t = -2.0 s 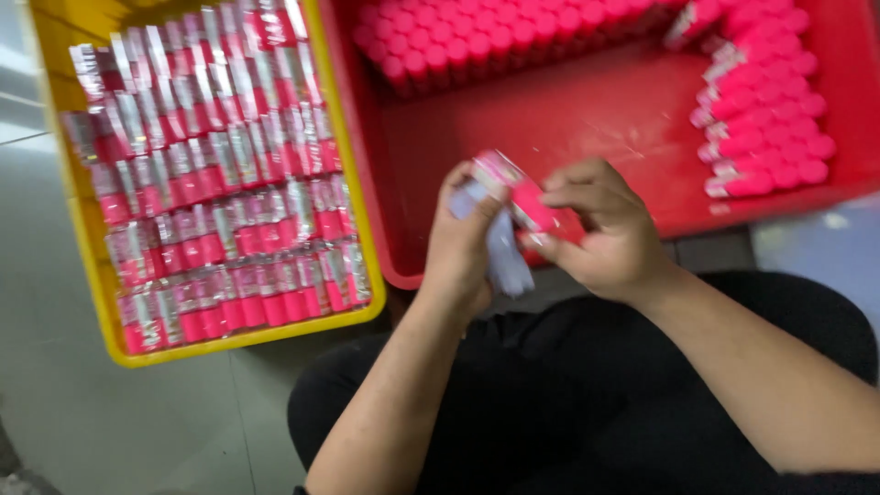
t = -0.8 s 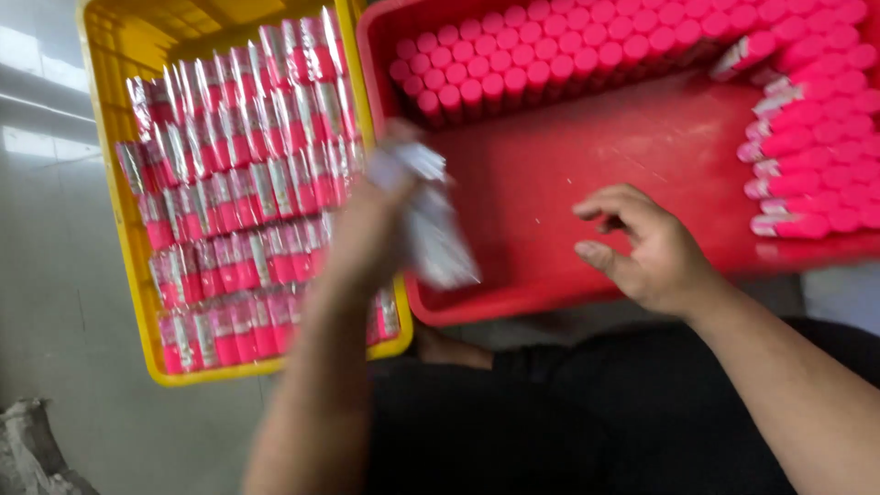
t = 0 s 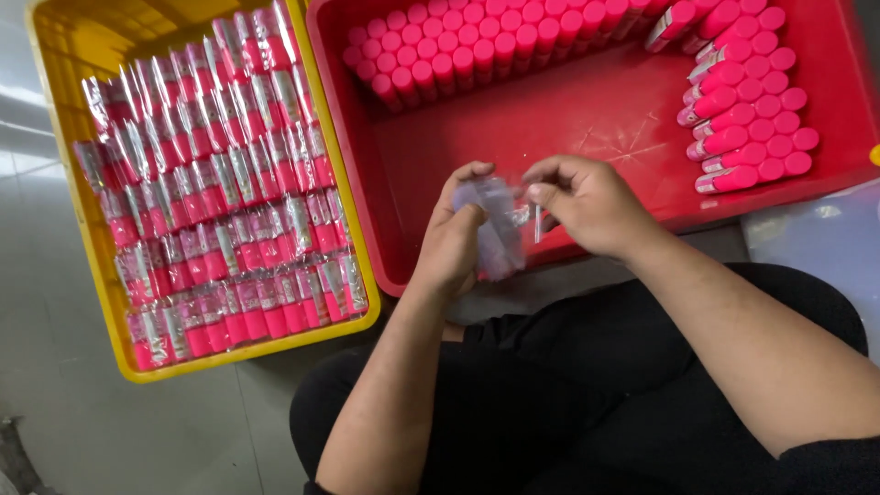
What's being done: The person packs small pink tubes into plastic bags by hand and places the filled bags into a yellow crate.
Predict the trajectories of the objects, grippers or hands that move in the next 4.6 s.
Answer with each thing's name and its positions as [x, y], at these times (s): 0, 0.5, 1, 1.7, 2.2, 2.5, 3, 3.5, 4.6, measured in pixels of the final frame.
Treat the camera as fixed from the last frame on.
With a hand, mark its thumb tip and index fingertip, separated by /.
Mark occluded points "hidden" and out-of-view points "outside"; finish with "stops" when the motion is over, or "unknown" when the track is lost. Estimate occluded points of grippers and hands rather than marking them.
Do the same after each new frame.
bundle of clear plastic bags: [492, 228] [478, 225] [482, 222] [475, 217] [470, 213] [464, 208] [468, 208] [459, 201] [450, 202]
clear plastic bag: [527, 217] [544, 198] [517, 197] [516, 187] [515, 197] [514, 191] [517, 199] [516, 189] [510, 174]
left hand: [480, 213]/[483, 167] [478, 188]/[473, 174] [517, 202]/[509, 190] [514, 208]/[504, 207] [505, 212]/[494, 200] [505, 209]/[490, 197] [510, 215]/[486, 191] [513, 216]/[479, 177] [492, 193]/[482, 198]
right hand: [532, 191]/[525, 178] [555, 181]/[547, 160] [520, 188]/[527, 179] [525, 170]/[540, 168] [532, 202]/[537, 184] [535, 197]/[546, 189] [543, 194]/[547, 188] [548, 198]/[545, 189] [735, 104]/[754, 55]

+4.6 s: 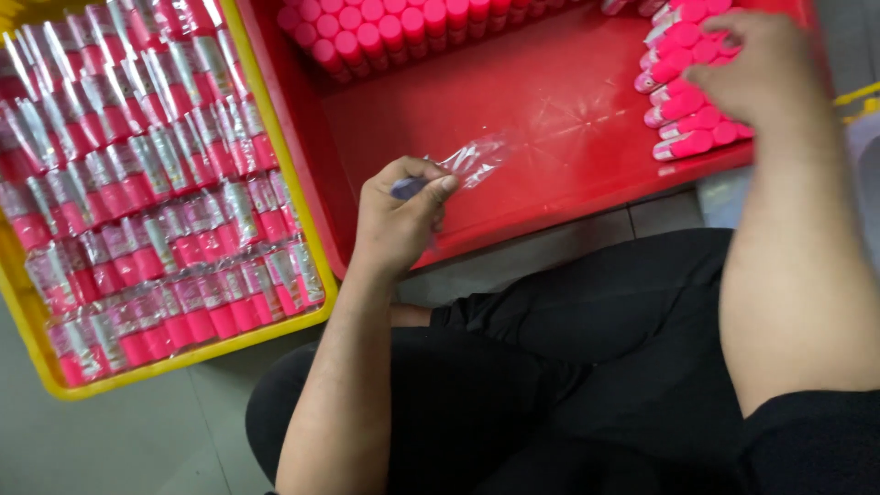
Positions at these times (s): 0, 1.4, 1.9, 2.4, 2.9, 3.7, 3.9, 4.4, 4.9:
bundle of clear plastic bags: [410, 193] [418, 200] [417, 199] [423, 236] [418, 223] [410, 201] [460, 215] [443, 186] [439, 187]
clear plastic bag: [470, 161] [469, 170] [452, 179] [458, 209] [92, 31] hidden hidden hidden hidden
pink tube: hidden [526, 133] [476, 180] [464, 216] [102, 37] hidden hidden hidden hidden
left hand: [453, 182]/[443, 187] [457, 190]/[449, 191] [460, 191]/[434, 154] [465, 232]/[449, 156] [122, 71]/[69, 8] [379, 187]/[380, 123] [454, 197]/[451, 138] [469, 189]/[468, 166] [472, 177]/[468, 178]
right hand: [694, 82]/[710, 31] [556, 123]/[553, 101] [495, 224]/[506, 162] [460, 288]/[470, 210] [472, 207]/[470, 190] [480, 202]/[475, 151] [476, 212]/[479, 151] [500, 155]/[504, 148] [493, 147]/[491, 143]

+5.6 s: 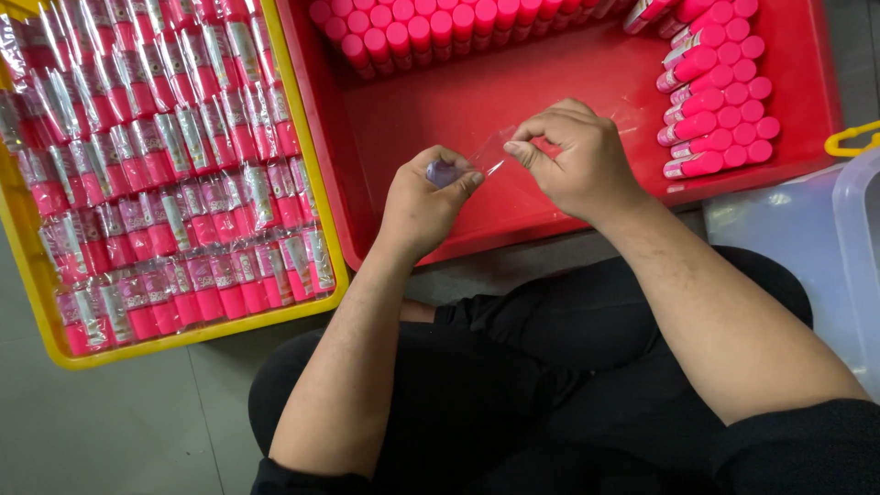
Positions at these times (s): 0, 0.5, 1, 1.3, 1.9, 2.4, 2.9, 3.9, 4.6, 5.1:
bundle of clear plastic bags: [441, 175] [444, 171] [441, 166] [443, 164] [443, 167] [437, 177] [440, 183] hidden hidden outside
clear plastic bag: [492, 154] [496, 151] [505, 145] [505, 144] [509, 143] [499, 142] [480, 145] [97, 1] [155, 22] hidden
pink tube: hidden hidden hidden hidden [668, 40] [577, 89] [512, 126] [102, 7] [156, 29] hidden
left hand: [478, 178]/[470, 171] [493, 179]/[471, 151] [480, 172]/[474, 162] [480, 171]/[474, 162] [479, 171]/[474, 161] [474, 171]/[463, 154] [441, 151]/[444, 131] [143, 23]/[91, 19] [144, 1]/outside outside
right hand: [509, 140]/[515, 139] [518, 159]/[527, 156] [672, 73]/[699, 28] [692, 85]/[704, 45] [662, 53]/[674, 28] [613, 70]/[591, 61] [536, 138]/[524, 84] [467, 199]/[459, 189] [468, 195]/[460, 186] [474, 176]/[466, 168]

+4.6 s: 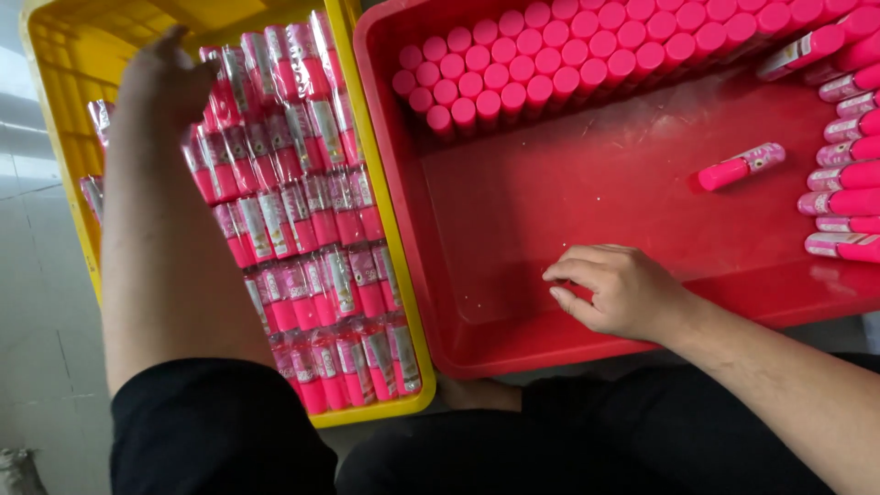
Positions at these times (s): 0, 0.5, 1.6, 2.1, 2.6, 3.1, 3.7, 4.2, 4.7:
bundle of clear plastic bags: hidden [153, 51] [567, 284] [568, 277] [549, 271] [566, 293] [576, 296] [551, 288] [540, 270]
clear plastic bag: hidden hidden hidden hidden [603, 239] [604, 262] [600, 282] [596, 252] [588, 254]
left hand: [210, 67]/[186, 34] [213, 41]/[164, 20] [562, 285]/[579, 233] [566, 277]/[565, 220] [534, 264]/[543, 213] [564, 271]/[575, 244] [588, 270]/[588, 222] [561, 241]/[565, 242] [587, 267]/[577, 268]
right hand: [561, 289]/[552, 279] [570, 271]/[563, 263] [586, 259]/[582, 242] [594, 248]/[589, 223] [622, 231]/[603, 204] [620, 237]/[620, 224] [609, 243]/[602, 231] [611, 241]/[620, 231] [620, 246]/[613, 241]

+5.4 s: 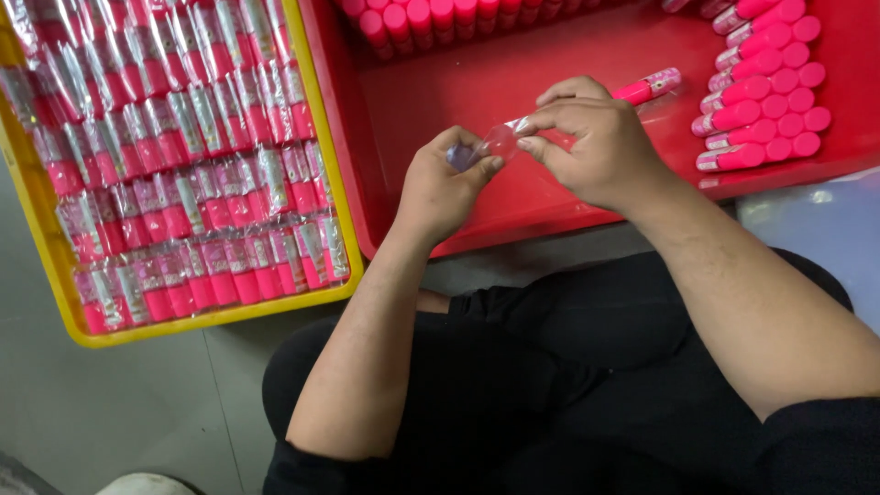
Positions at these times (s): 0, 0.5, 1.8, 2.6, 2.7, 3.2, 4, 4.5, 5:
bundle of clear plastic bags: [461, 157] [465, 154] [473, 157] [471, 159] [472, 159] [481, 165] [469, 182] [480, 199] [450, 207]
pink tube: [645, 88] hidden [576, 82] [601, 92] [600, 95] [584, 118] [551, 159] [521, 154] [481, 159]
clear plastic bag: [502, 139] [514, 132] [511, 135] [526, 138] [527, 139] [514, 144] [470, 96] [471, 118] [456, 118]
left hand: [499, 164]/[487, 162] [506, 159]/[498, 154] [514, 168]/[501, 133] [512, 166]/[503, 135] [513, 166]/[504, 134] [526, 175]/[514, 137] [456, 142]/[471, 103] [507, 165]/[504, 152] [473, 162]/[481, 172]
right hand: [529, 143]/[526, 129] [587, 97]/[575, 78] [587, 102]/[601, 24] [614, 120]/[638, 36] [613, 124]/[632, 42] [598, 152]/[619, 89] [532, 183]/[568, 152] [506, 179]/[517, 150] [486, 204]/[472, 174]

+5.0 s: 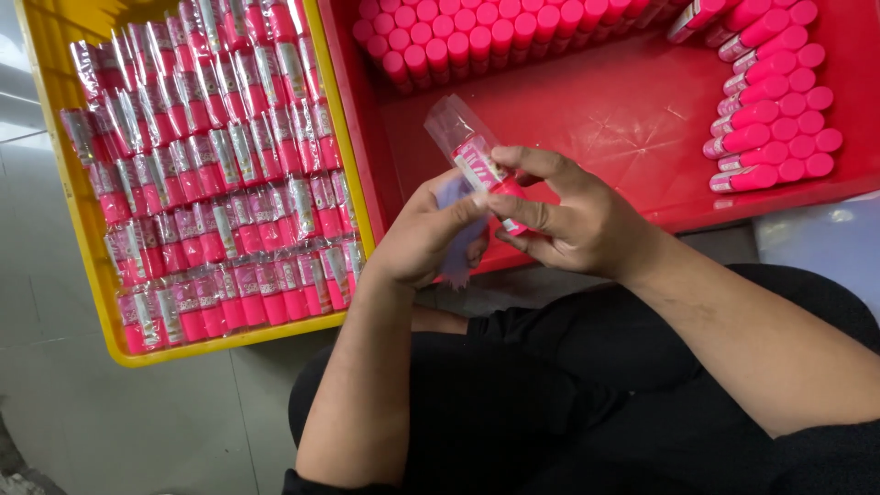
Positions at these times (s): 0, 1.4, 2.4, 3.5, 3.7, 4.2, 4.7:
bundle of clear plastic bags: [461, 231] hidden [468, 310] [548, 403] [487, 347] [466, 274] [467, 269]
pink tube: [491, 183] [184, 50] hidden hidden hidden hidden hidden
clear plastic bag: [467, 146] [180, 40] hidden hidden hidden hidden hidden
clear plastic bag: hidden hidden hidden [592, 381] [525, 325] [502, 262] [507, 251]
left hand: [484, 188]/[491, 196] [188, 53]/[154, 58] [439, 299]/[425, 241] [594, 426]/[581, 378] [522, 346]/[510, 329] [502, 276]/[482, 258] [496, 281]/[475, 256]
right hand: [497, 228]/[483, 201] [478, 285]/[466, 239] [513, 287]/[492, 218] [613, 391]/[608, 374] [529, 340]/[526, 331] [511, 256]/[510, 251] [532, 240]/[523, 234]

